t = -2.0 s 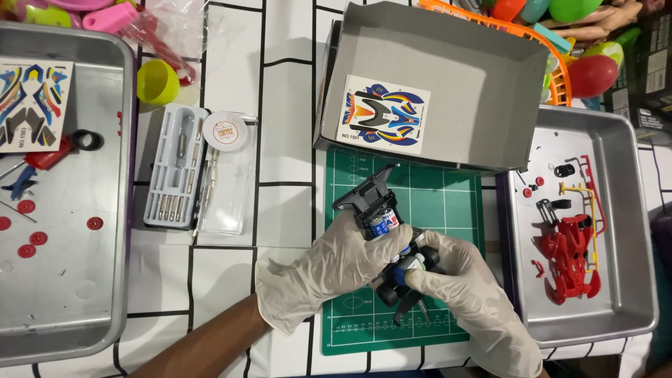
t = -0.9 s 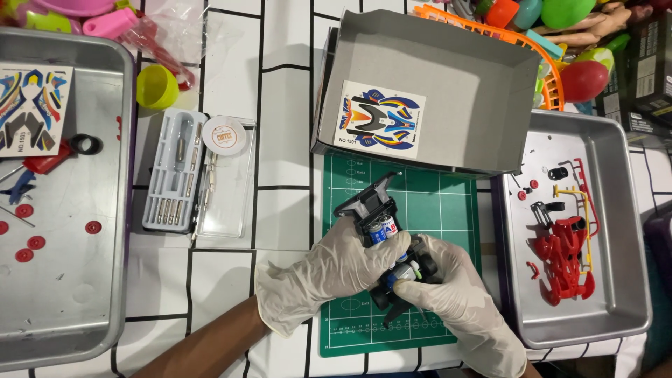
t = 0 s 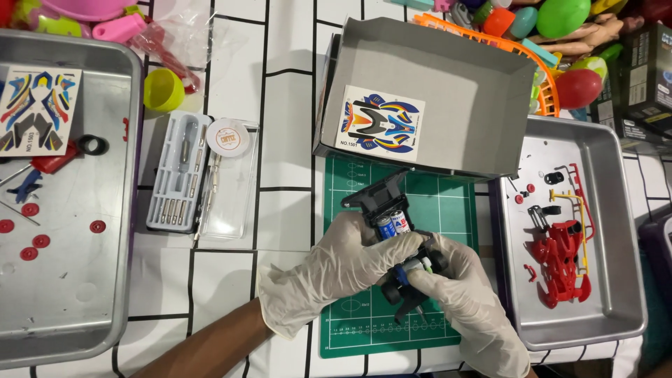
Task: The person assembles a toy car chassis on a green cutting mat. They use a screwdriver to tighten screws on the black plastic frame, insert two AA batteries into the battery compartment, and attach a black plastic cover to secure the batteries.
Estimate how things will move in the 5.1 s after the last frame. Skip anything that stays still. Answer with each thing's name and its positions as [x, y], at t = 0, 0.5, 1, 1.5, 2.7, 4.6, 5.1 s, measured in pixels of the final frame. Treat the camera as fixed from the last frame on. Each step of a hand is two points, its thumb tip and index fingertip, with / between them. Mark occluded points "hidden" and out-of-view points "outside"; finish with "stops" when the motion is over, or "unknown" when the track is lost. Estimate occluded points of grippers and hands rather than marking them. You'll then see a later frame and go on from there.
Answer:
black toy car chassis: [397, 245] [400, 244] [408, 246] [404, 246] [390, 244] [382, 249] [386, 250]
blue-handled screwdriver: [418, 308] [418, 308] [418, 308] hidden [489, 235] [464, 215] [466, 214]
blue and white AA battery: [386, 229] [391, 235] [400, 236] [397, 238] [380, 253] [380, 253] hidden
blue and white AA battery: [400, 225] [407, 231] [418, 238] [415, 235] [397, 245] stops
left hand: [421, 238]/[388, 252] [416, 243]/[400, 251] [419, 243]/[398, 254] [424, 249]/[411, 238] [387, 225]/[375, 246] [377, 242]/[363, 229] [379, 240]/[363, 229]
right hand: [405, 269]/[396, 254] [403, 270]/[398, 248] [403, 282]/[415, 281] [398, 278]/[407, 272] [511, 235]/[504, 227] [452, 221]/[468, 204] [454, 221]/[465, 204]

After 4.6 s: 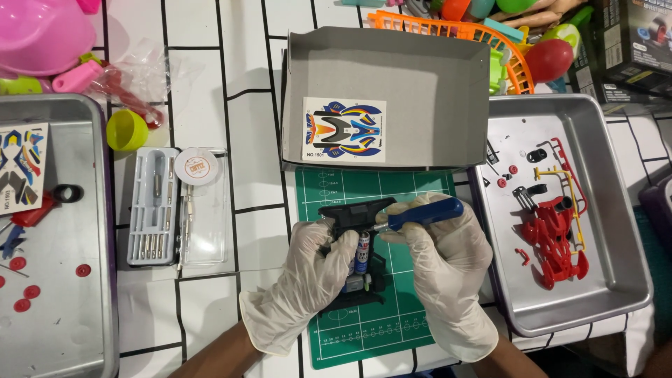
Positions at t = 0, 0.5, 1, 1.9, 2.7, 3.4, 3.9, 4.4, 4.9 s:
blue-handled screwdriver: [416, 216] [417, 215] [417, 214] [424, 213] [425, 214] [425, 214] [423, 215] [423, 237] [423, 260]
blue and white AA battery: [351, 262] hidden hidden [357, 244] [358, 245] [359, 245] [359, 243] [345, 237] [353, 251]
blue and white AA battery: [362, 252] [362, 252] [362, 252] [371, 240] [372, 240] [373, 240] [373, 239] [360, 241] [364, 241]
left hand: [353, 248]/[335, 238] [351, 247]/[333, 238] [353, 242]/[341, 249] [371, 246]/[362, 249] [375, 247]/[368, 245] [374, 247]/[364, 246] [375, 245]/[365, 250] [358, 224]/[365, 218] [356, 220]/[359, 244]
right hand: [408, 223]/[422, 204] [409, 223]/[420, 204] [410, 221]/[421, 202] [417, 218]/[429, 200] [419, 218]/[430, 201] [419, 221]/[433, 203] [419, 221]/[429, 205] [420, 258]/[427, 241] [381, 266]/[385, 234]

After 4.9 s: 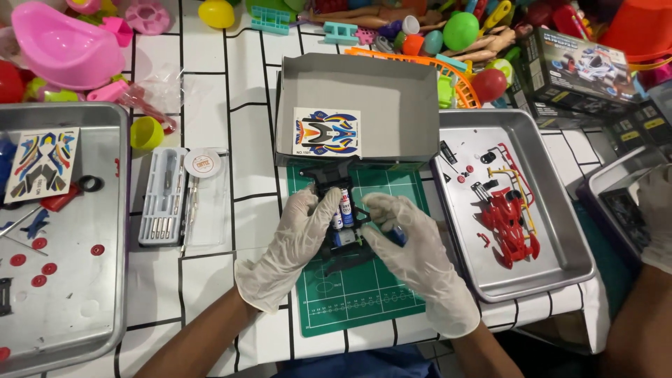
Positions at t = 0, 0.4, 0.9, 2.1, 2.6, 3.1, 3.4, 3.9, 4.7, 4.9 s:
black toy car chassis: [338, 217] [351, 221] [352, 215] [354, 225] [353, 227] [349, 233] [343, 233] [349, 236] [345, 227] [347, 227]
blue and white AA battery: [337, 216] [349, 221] [355, 220] [353, 216] [384, 219] [395, 219] [405, 219] [259, 257] [60, 308] [60, 308]
blue and white AA battery: [346, 210] [358, 219] [362, 222] [361, 222] [404, 215] [414, 216] [424, 216] [263, 266] [76, 325] [76, 325]
left hand: [339, 192]/[343, 215] [339, 202]/[349, 213] [345, 203]/[349, 206] [346, 195]/[330, 225] [337, 202]/[335, 228] [342, 205]/[333, 231] [334, 202]/[316, 224] [342, 204]/[325, 226] [336, 201]/[324, 214] [339, 201]/[343, 194]
right hand: [360, 226]/[362, 198] [349, 207]/[355, 185] [366, 205]/[369, 195] [356, 221]/[362, 220] [390, 228]/[398, 214] [380, 222]/[387, 213] [401, 237]/[386, 217] [17, 344]/[37, 355] outside [376, 299]/[371, 277]

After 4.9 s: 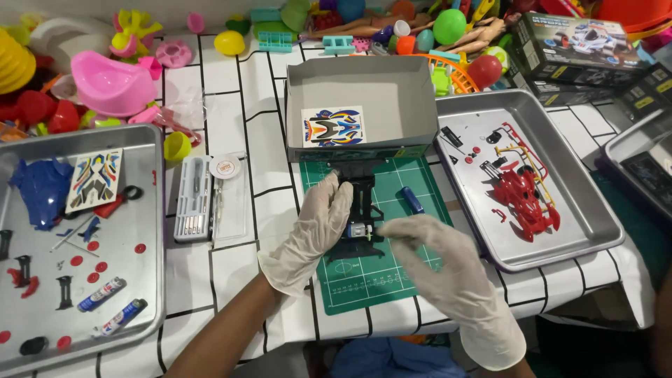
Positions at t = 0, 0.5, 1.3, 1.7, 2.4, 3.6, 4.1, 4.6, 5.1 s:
black toy car chassis: [357, 209] [364, 209] [372, 199] [376, 203] [377, 209] [371, 187] [363, 202] [356, 203] [358, 206]
left hand: [347, 184]/[351, 179] [350, 191]/[348, 180] [368, 192]/[370, 184] [380, 194]/[379, 182] [377, 213]/[370, 204] [376, 209]/[379, 183] [380, 224]/[375, 208] [381, 219]/[361, 202] [382, 213]/[366, 202]
right hand: [384, 255]/[376, 232] [388, 237]/[383, 223] [390, 238]/[390, 221] [388, 243]/[389, 219] [387, 240]/[388, 222] [386, 235]/[406, 188] [376, 237]/[407, 186] [379, 217]/[400, 181] [382, 217]/[395, 186]

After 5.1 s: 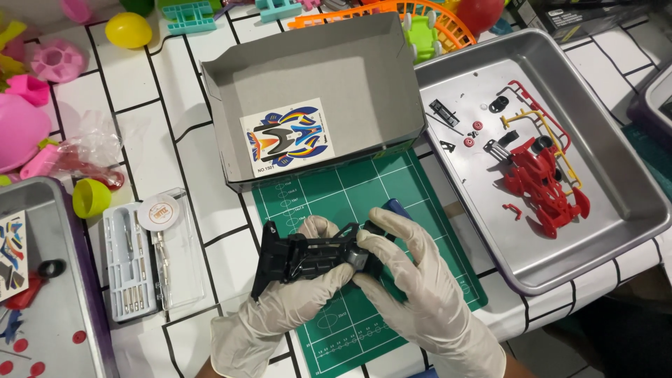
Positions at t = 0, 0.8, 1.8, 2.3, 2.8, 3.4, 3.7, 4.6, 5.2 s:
black toy car chassis: [323, 257] [326, 253] [315, 239] [323, 241] [310, 237] [347, 269] [356, 276] [355, 284] [348, 287]
left hand: [357, 255]/[336, 239] [320, 252]/[339, 233] [331, 240]/[345, 213] [336, 243]/[347, 223] [328, 235]/[336, 219] [355, 269]/[335, 291] [348, 281]/[319, 303] [342, 262]/[319, 303] [335, 254]/[304, 283]
right hand: [356, 272]/[365, 237] [362, 273]/[364, 232] [363, 264]/[348, 253] [405, 253]/[380, 237] [363, 284]/[344, 276] [367, 270]/[369, 228] [351, 267]/[356, 240] [360, 261]/[361, 251] [378, 248]/[385, 238]

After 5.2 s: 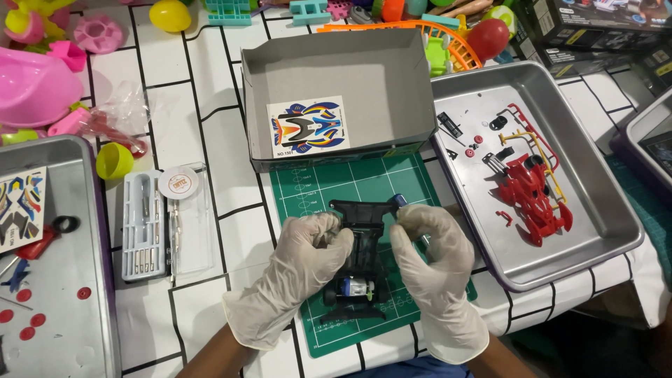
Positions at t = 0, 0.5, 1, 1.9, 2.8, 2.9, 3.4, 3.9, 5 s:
black toy car chassis: [359, 259] [354, 264] [360, 264] [355, 255] [347, 245] stops
left hand: [349, 230]/[319, 252] [344, 228]/[315, 246] [351, 231]/[330, 252] [339, 226]/[313, 243] [325, 222]/[295, 237] [326, 224]/[296, 238] [326, 220]/[297, 235] stops
right hand: [389, 227]/[397, 217] [362, 234]/[363, 227] [368, 233]/[370, 236] [371, 235]/[375, 230] [383, 271]/[382, 263] [384, 269]/[384, 262] [385, 275]/[388, 250] [386, 273]/[385, 252] [384, 278]/[387, 264]

